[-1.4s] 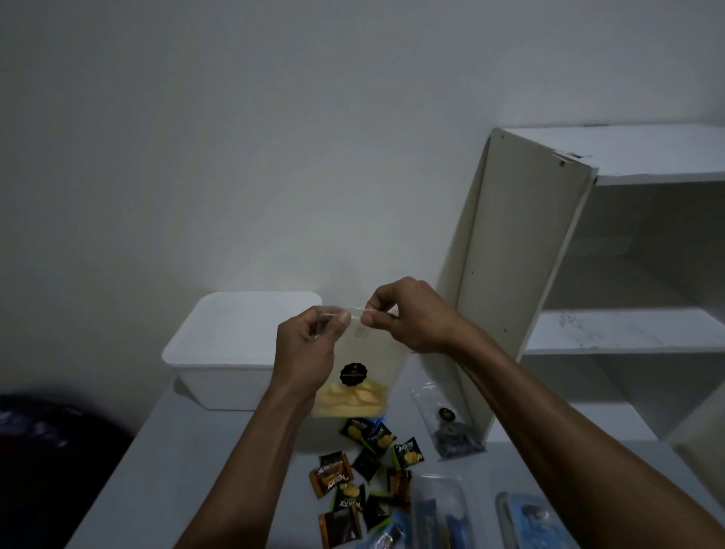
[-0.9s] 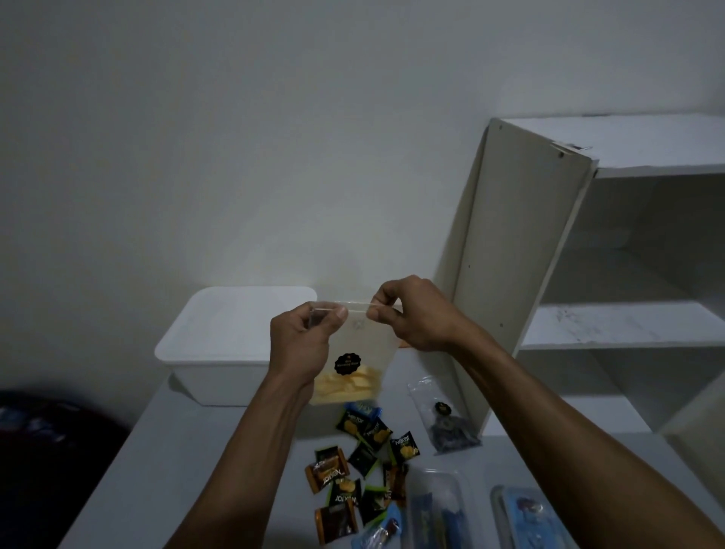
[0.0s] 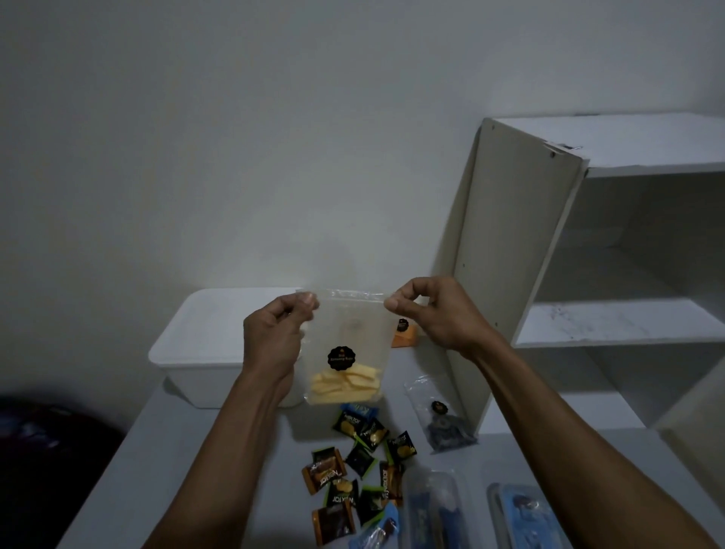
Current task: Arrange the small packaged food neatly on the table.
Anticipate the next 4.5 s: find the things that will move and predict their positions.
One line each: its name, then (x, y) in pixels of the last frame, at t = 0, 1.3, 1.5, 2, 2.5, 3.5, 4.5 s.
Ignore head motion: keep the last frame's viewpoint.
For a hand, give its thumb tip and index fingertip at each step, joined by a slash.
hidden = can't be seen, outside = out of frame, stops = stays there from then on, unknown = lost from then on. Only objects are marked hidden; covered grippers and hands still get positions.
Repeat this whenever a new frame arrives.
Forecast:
clear zip bag of yellow snack sticks: (344, 351) (343, 361) (351, 370) (346, 367) (332, 381) (364, 334) (358, 334)
left hand: (312, 296)/(315, 298) (329, 307)/(334, 318) (344, 318)/(347, 329) (336, 325)/(340, 341) (287, 327)/(283, 322) (336, 311)/(337, 311) (336, 312)/(327, 314)
right hand: (386, 298)/(393, 306) (345, 321)/(354, 341) (352, 320)/(353, 334) (348, 332)/(350, 344) (364, 335)/(364, 341) (397, 312)/(396, 316) (379, 313)/(387, 311)

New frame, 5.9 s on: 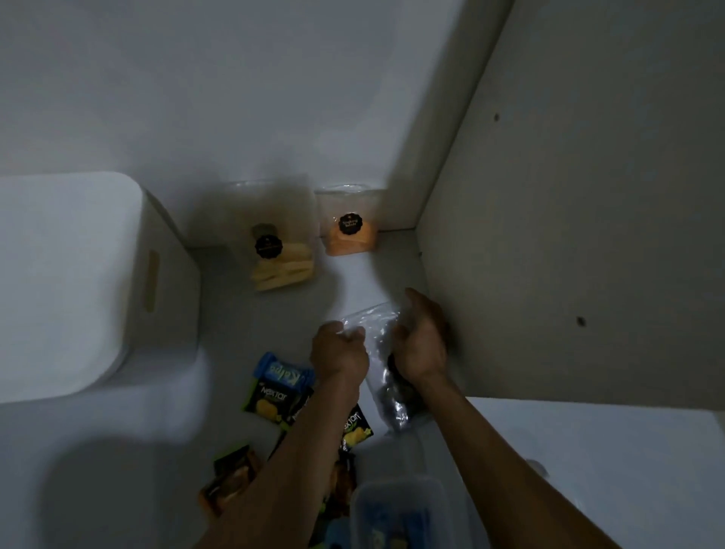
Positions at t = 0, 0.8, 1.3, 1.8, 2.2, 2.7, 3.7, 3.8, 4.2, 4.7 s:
clear zip bag of dark snacks: (385, 362) (170, 524) hidden hidden hidden hidden hidden hidden hidden hidden
left hand: (358, 327)/(346, 326) (21, 463)/(42, 462) unknown
right hand: (400, 324)/(407, 288) (229, 418)/(247, 362) unknown

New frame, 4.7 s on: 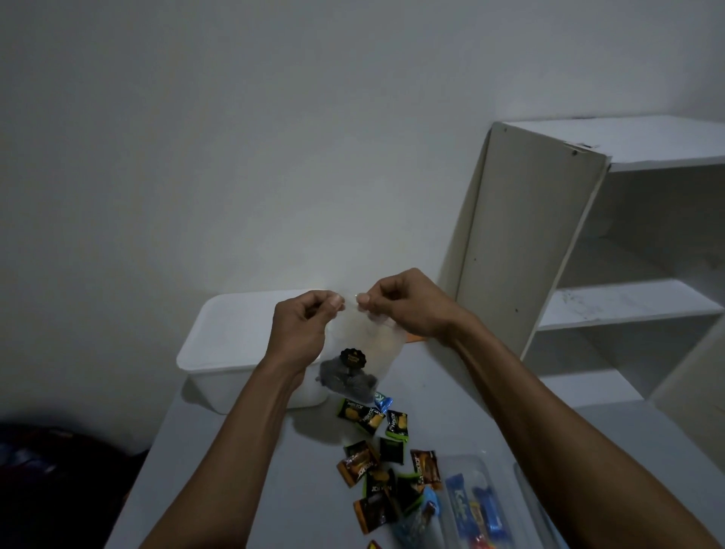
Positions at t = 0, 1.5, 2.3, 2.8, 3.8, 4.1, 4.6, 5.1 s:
clear zip bag of dark snacks: (355, 353) (344, 366) (371, 387) (413, 348) (422, 326) stops
left hand: (338, 298)/(344, 303) (337, 328)/(338, 336) (343, 343)/(345, 345) (393, 310)/(393, 309) (408, 295)/(407, 295) (410, 291)/(401, 296) (363, 314)/(354, 308) (212, 379)/(204, 372)
right hand: (358, 294)/(362, 311) (349, 328)/(351, 348) (400, 351)/(401, 358) (438, 311)/(436, 315) (440, 298)/(440, 298) (443, 299)/(450, 299) (397, 311)/(399, 310) (304, 363)/(317, 356)

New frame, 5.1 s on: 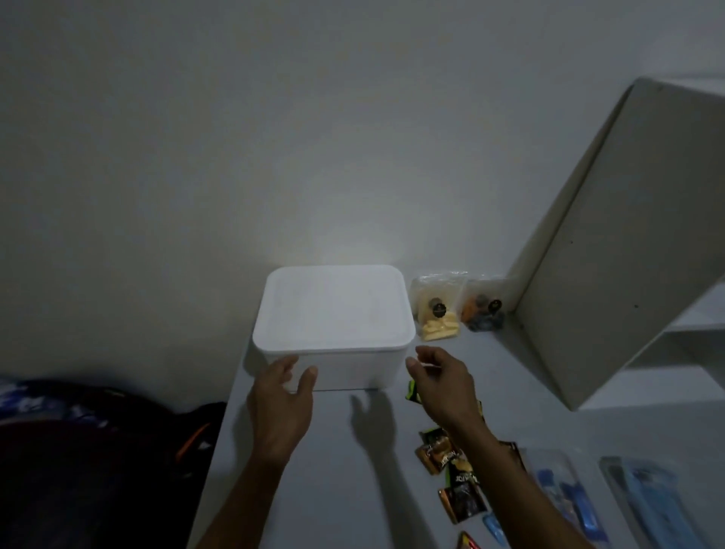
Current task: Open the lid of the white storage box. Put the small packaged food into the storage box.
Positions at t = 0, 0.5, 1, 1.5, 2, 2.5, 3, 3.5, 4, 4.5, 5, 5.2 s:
white storage box lid: (334, 308) (334, 308) (339, 305) (325, 318) (297, 477) (313, 512) (317, 512) (317, 496) stops
left hand: (313, 370)/(301, 359) (303, 319)/(276, 309) (305, 313)/(275, 302) (286, 335)/(250, 317) (237, 533)/(199, 483) outside/(238, 512) outside/(244, 515) (300, 527)/(264, 491) (458, 375)/(435, 350) (450, 291)/(423, 279) (440, 287)/(421, 277) (436, 290)/(432, 288)
right hand: (411, 357)/(418, 347) (382, 307)/(401, 292) (385, 308)/(405, 294) (381, 326)/(409, 306) (365, 507)/(404, 464) (366, 528)/(400, 494) (365, 536)/(395, 507) (384, 519)/(411, 483) (513, 375)/(522, 358) (521, 287)/(521, 274) (516, 291)/(520, 275) (513, 291)/(507, 283)

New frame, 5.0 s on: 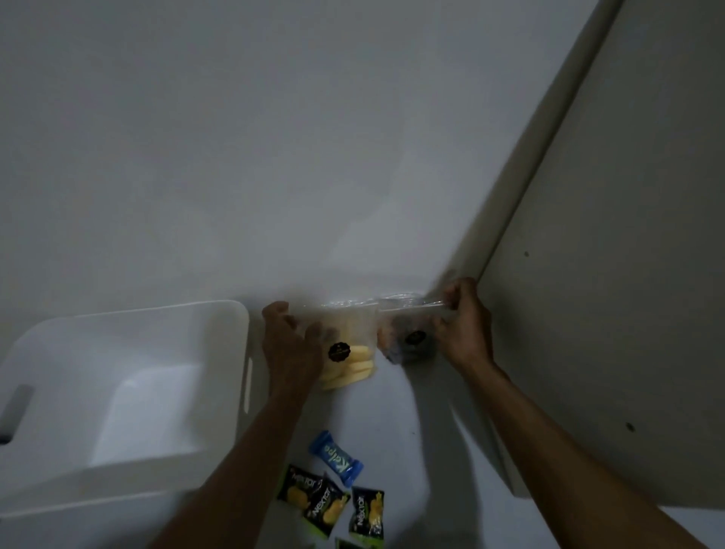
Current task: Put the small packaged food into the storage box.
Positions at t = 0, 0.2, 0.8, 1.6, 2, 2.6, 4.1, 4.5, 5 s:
clear zip bag of yellow snack sticks: (341, 348) (341, 353) (325, 329) (41, 350) (144, 335) (205, 341) (212, 343) stops
clear zip bag of dark snacks: (412, 334) (412, 338) (433, 338) (135, 368) (184, 365) (228, 365) (221, 380) stops
small clear pouch of orange snacks: (385, 336) (385, 336) (385, 336) (385, 336) (385, 336) (385, 336) (385, 336) (385, 336) (398, 326)
left hand: (319, 327)/(289, 309) (314, 331)/(308, 326) (290, 289)/(289, 291) outside (91, 308)/(92, 312) (172, 318)/(171, 315) (315, 329)/(308, 312) (322, 336)/(313, 330) (323, 332)/(310, 318)
right hand: (442, 324)/(447, 301) (436, 325)/(426, 312) (448, 300)/(448, 303) (26, 311)/(71, 296) (136, 356)/(148, 349) (206, 348)/(213, 346) (420, 315)/(417, 299) (420, 317)/(422, 313) (416, 321)/(418, 320)

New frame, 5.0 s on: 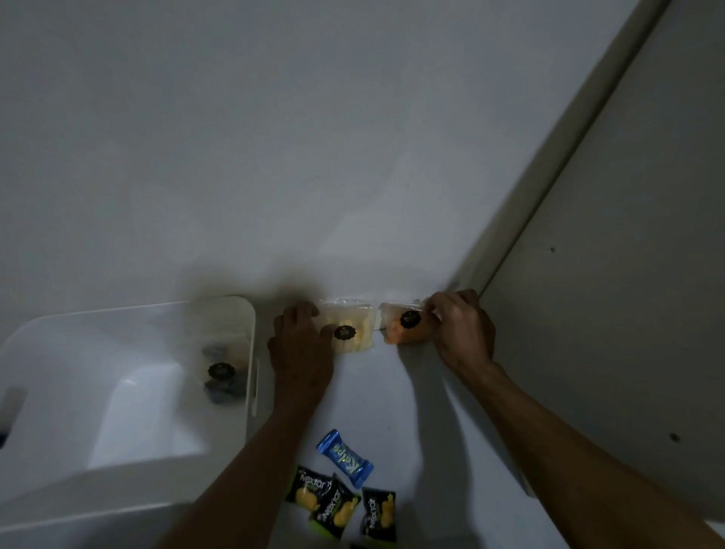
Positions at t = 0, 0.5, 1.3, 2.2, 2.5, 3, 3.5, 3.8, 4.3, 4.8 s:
small clear pouch of pale yellow snacks: (347, 328) (356, 330) (338, 337) (114, 365) (181, 375) (217, 374) (220, 387) (220, 387) hidden hidden
small clear pouch of orange snacks: (408, 323) (409, 323) (419, 329) (104, 420) (176, 424) (216, 423) (216, 426) (216, 426) (216, 426) hidden
left hand: (331, 329)/(318, 316) (347, 322)/(318, 319) (315, 311)/(323, 316) (30, 339)/(38, 340) (143, 371)/(146, 365) (186, 369)/(188, 362) (119, 379)/(121, 365) (91, 437)/(99, 401) outside outside
right hand: (428, 318)/(430, 317) (428, 315)/(428, 309) (432, 306)/(427, 300) (63, 400)/(88, 378) (160, 405)/(178, 399) (201, 395)/(220, 377) (190, 414)/(208, 376) (192, 479)/(226, 427) outside outside

